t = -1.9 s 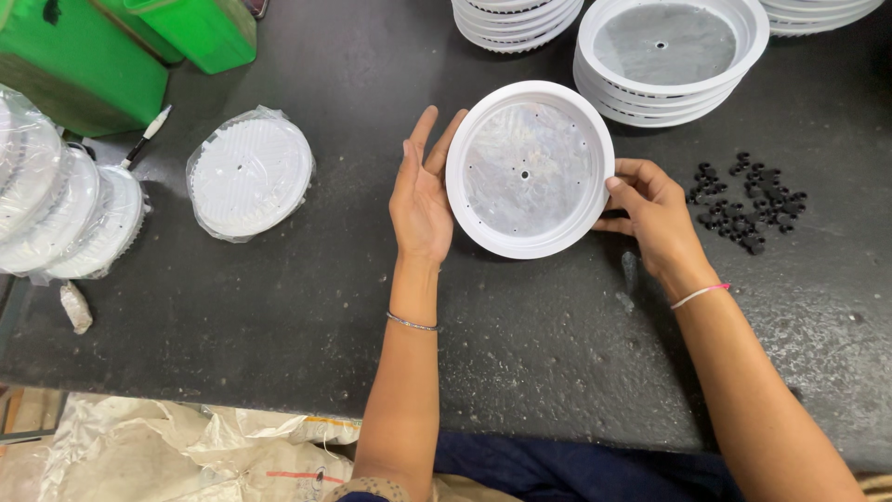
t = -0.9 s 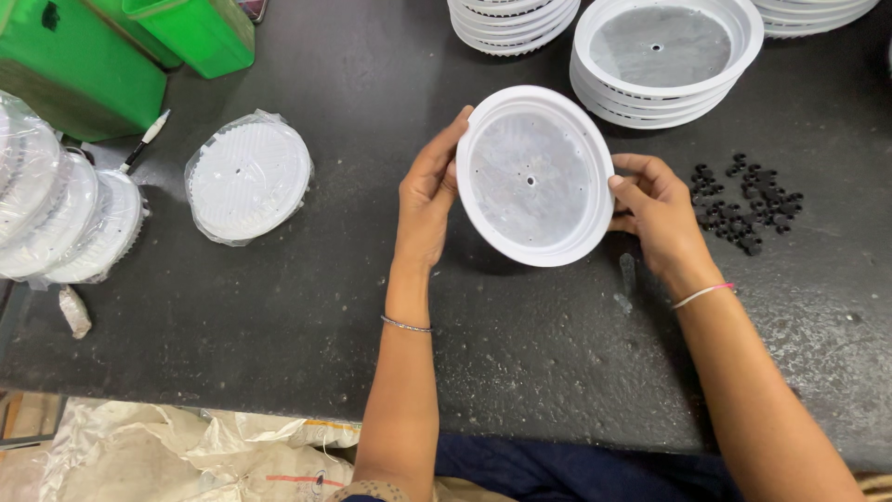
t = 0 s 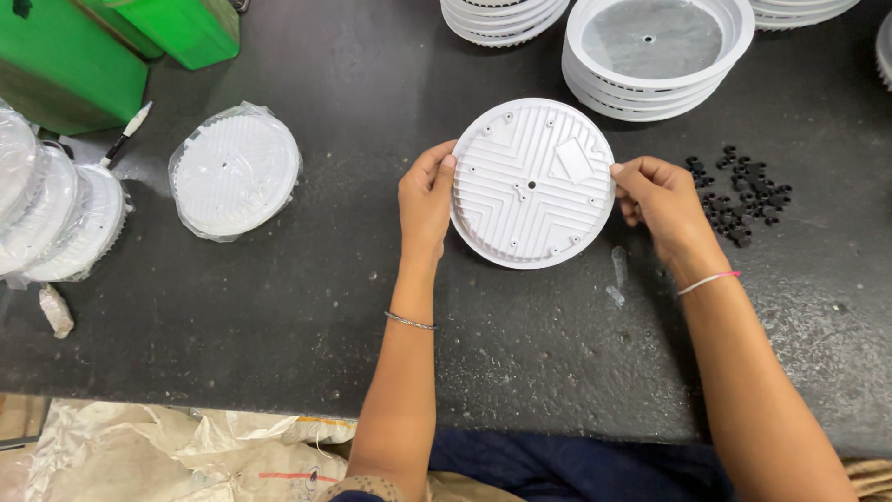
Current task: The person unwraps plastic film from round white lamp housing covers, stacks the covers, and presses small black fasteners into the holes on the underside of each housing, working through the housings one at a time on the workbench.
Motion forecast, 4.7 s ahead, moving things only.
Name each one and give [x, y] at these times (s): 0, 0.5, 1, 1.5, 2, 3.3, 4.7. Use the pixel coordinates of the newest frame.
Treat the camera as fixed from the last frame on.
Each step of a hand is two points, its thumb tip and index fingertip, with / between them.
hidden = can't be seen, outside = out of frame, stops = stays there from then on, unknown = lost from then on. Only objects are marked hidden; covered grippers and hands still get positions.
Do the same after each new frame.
round white lamp housing: [532, 183] [527, 240] [531, 224] [530, 219] [531, 220] [546, 216] [553, 215]
small black fastener: hidden hidden hidden hidden [744, 172] [542, 207] [544, 211]
left hand: [452, 156]/[460, 144] [479, 167]/[488, 159] [487, 168]/[492, 166] [498, 179]/[487, 156] [496, 179]/[486, 159] [500, 177]/[492, 154] [504, 176]/[495, 155]
right hand: [614, 167]/[615, 185] [595, 172]/[579, 171] [696, 143]/[697, 128] [737, 167]/[735, 148] [750, 186]/[756, 161] [551, 219]/[542, 196] [552, 224]/[544, 200]

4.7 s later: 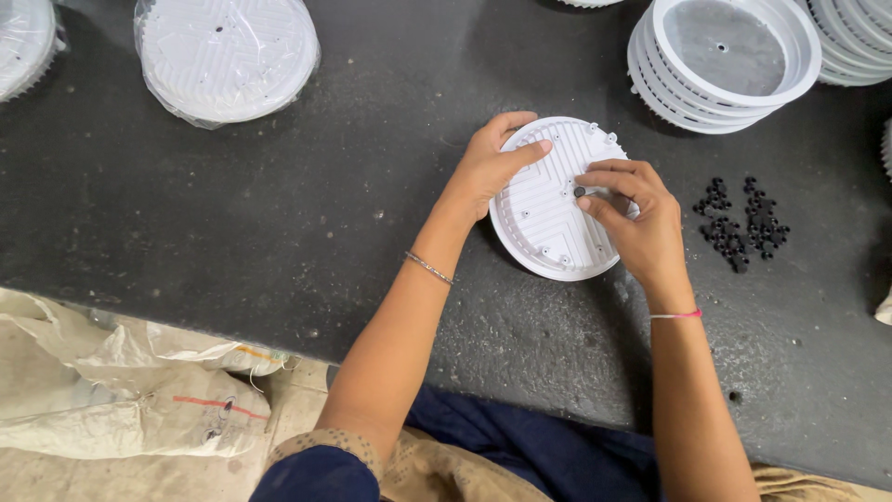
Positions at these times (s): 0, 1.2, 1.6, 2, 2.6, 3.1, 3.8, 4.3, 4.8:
round white lamp housing: [563, 198] [578, 194] [581, 195] [704, 77] [754, 15] [709, 27] stops
round white lamp housing: [227, 49] [227, 49] [227, 49] [227, 49] [227, 49] [227, 49] [387, 117] [501, 188] [486, 193]
clear plastic film wrap: [226, 50] [226, 50] [226, 50] [226, 50] [226, 50] [226, 50] [388, 112] [505, 182] [490, 187]
small black fastener: [580, 192] hidden [590, 213] hidden hidden hidden hidden hidden hidden
left hand: [547, 144]/[536, 119] [563, 148]/[553, 97] [571, 165]/[578, 92] [484, 85]/[491, 37] [327, 78]/[315, 71] [278, 73]/[222, 73] [343, 109]/[294, 106] [501, 162]/[462, 109] [546, 188]/[547, 138]
right hand: [583, 207]/[584, 181] [593, 205]/[604, 98] [650, 169]/[643, 124] [786, 119]/[782, 78] [710, 78]/[716, 68] unknown

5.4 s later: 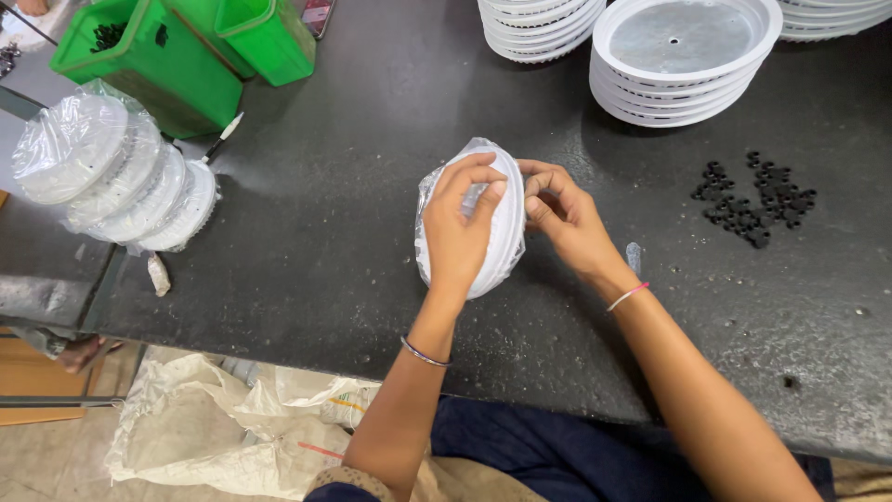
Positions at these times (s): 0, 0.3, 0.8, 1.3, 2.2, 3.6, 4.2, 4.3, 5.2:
round white lamp housing: [467, 220] [471, 221] [486, 220] [507, 223] [506, 223] [525, 214] stops
round white lamp housing: [513, 216] [504, 216] [532, 248] hidden hidden hidden hidden hidden hidden
clear plastic film wrap: [471, 216] [478, 219] [490, 219] [511, 219] [515, 213] [539, 196] [562, 187] [562, 187] [537, 202]
left hand: [499, 186]/[497, 181] [471, 176]/[473, 172] [476, 173]/[475, 168] [515, 167]/[513, 167] [466, 179]/[455, 169] [532, 98]/[524, 104] [528, 108]/[521, 100] [501, 126]/[490, 116] [450, 185]/[448, 184]
right hand: [525, 202]/[526, 199] [520, 210]/[515, 184] [529, 199]/[538, 178] [558, 186]/[558, 190] [547, 230]/[544, 151] [599, 213]/[613, 234] [647, 165]/[655, 167] [647, 157]/[656, 157] [599, 186]/[608, 185]

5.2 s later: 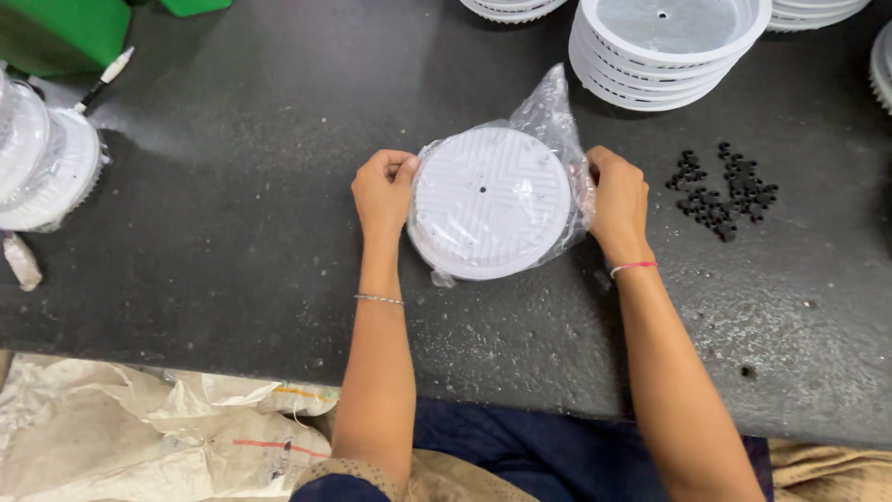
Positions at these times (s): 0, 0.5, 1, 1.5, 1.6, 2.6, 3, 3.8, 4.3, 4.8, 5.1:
round white lamp housing: [489, 201] [489, 201] [489, 201] [501, 198] [497, 195] [558, 150] [554, 152] [546, 156] [538, 171] stops
clear plastic film wrap: [509, 184] [509, 186] [516, 187] [520, 185] [523, 183] [358, 216] [163, 377] hidden hidden hidden hidden
left hand: [411, 160]/[408, 159] [407, 149]/[400, 155] [406, 151]/[398, 153] [419, 146]/[413, 166] [407, 140]/[408, 161] [333, 244]/[322, 225] [150, 389]/[123, 383] [307, 305]/[302, 301] [274, 362]/[272, 354] [425, 152]/[433, 130] [482, 115]/[485, 111]
right hand: [574, 171]/[583, 169] [585, 147]/[579, 134] [614, 146]/[620, 138] [580, 162]/[577, 164] [581, 153]/[577, 170] [635, 124]/[630, 144] unknown

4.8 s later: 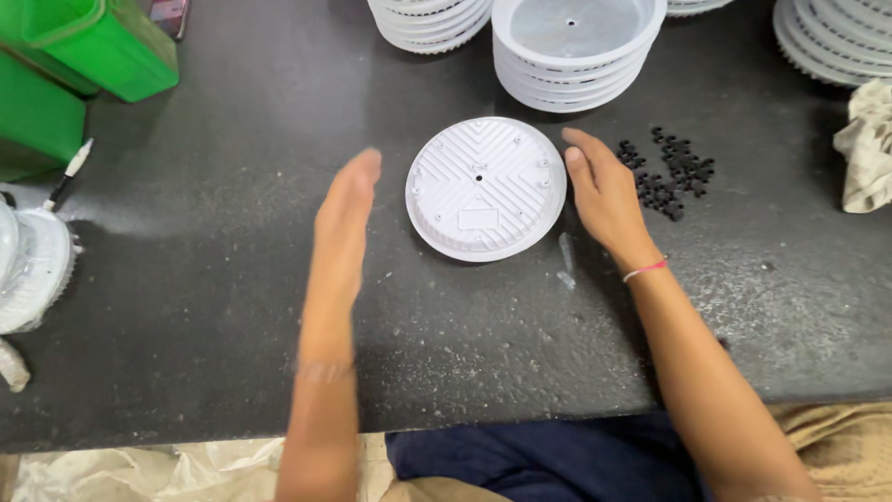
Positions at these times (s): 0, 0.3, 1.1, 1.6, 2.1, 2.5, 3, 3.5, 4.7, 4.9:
round white lamp housing: [485, 187] [487, 187] [497, 225] [505, 220] [500, 222] [501, 222] [501, 222] [502, 222] [510, 219] [509, 221]
small black fastener: hidden hidden [628, 147] [546, 160] [484, 216] [485, 216] [486, 217] [486, 216] hidden hidden
left hand: [367, 191]/[376, 168] [424, 144]/[429, 138] [436, 181]/[436, 167] [443, 179]/[440, 165] [443, 179]/[440, 164] [443, 179]/[440, 166] [444, 180]/[442, 165] [444, 180]/[441, 164] [440, 169]/[441, 161] [435, 167]/[431, 156]
right hand: [573, 152]/[572, 133] [560, 152]/[560, 133] [637, 153]/[642, 141] [558, 173]/[552, 158] [496, 222]/[479, 207] [496, 224]/[479, 208] [495, 224]/[480, 208] [493, 225]/[479, 207] [502, 221]/[477, 144] [505, 221]/[478, 149]

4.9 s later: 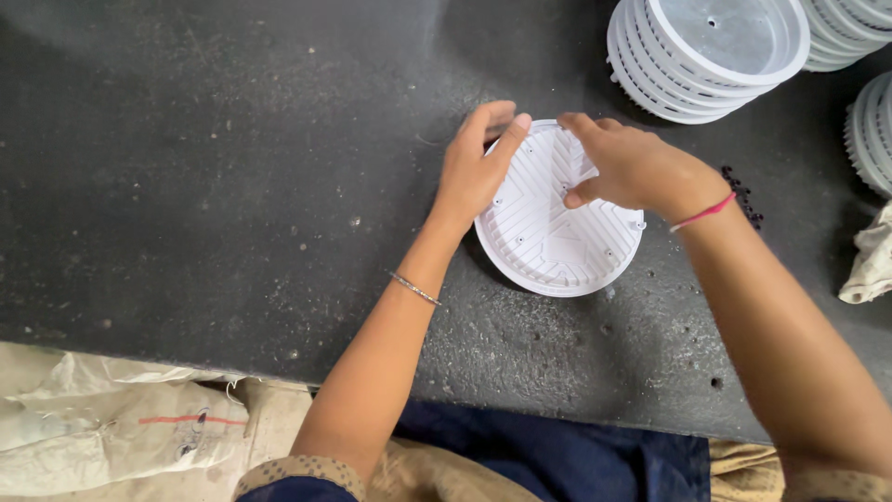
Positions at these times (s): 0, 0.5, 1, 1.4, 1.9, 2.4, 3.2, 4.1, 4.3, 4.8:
round white lamp housing: [560, 206] [560, 204] [612, 242] [622, 170] [579, 137] [527, 94] outside [743, 1] outside outside
small black fastener: hidden [568, 196] [623, 234] [609, 174] [571, 144] [520, 104] outside [726, 12] [730, 6] [732, 4]
left hand: [522, 123]/[510, 106] [510, 107]/[494, 112] [576, 161]/[548, 138] [458, 84]/[524, 46] [442, 75]/[505, 46] [395, 67]/[461, 46] [372, 58]/[431, 14] [371, 61]/[429, 25] stops
right hand: [570, 209]/[565, 120] [644, 199]/[669, 154] [743, 269]/[678, 245] [883, 223]/[794, 144] [800, 161]/[719, 92] [702, 164]/[713, 102] [675, 86]/[655, 42] [683, 73]/[695, 30] [684, 68]/[689, 38] [682, 59]/[686, 31]

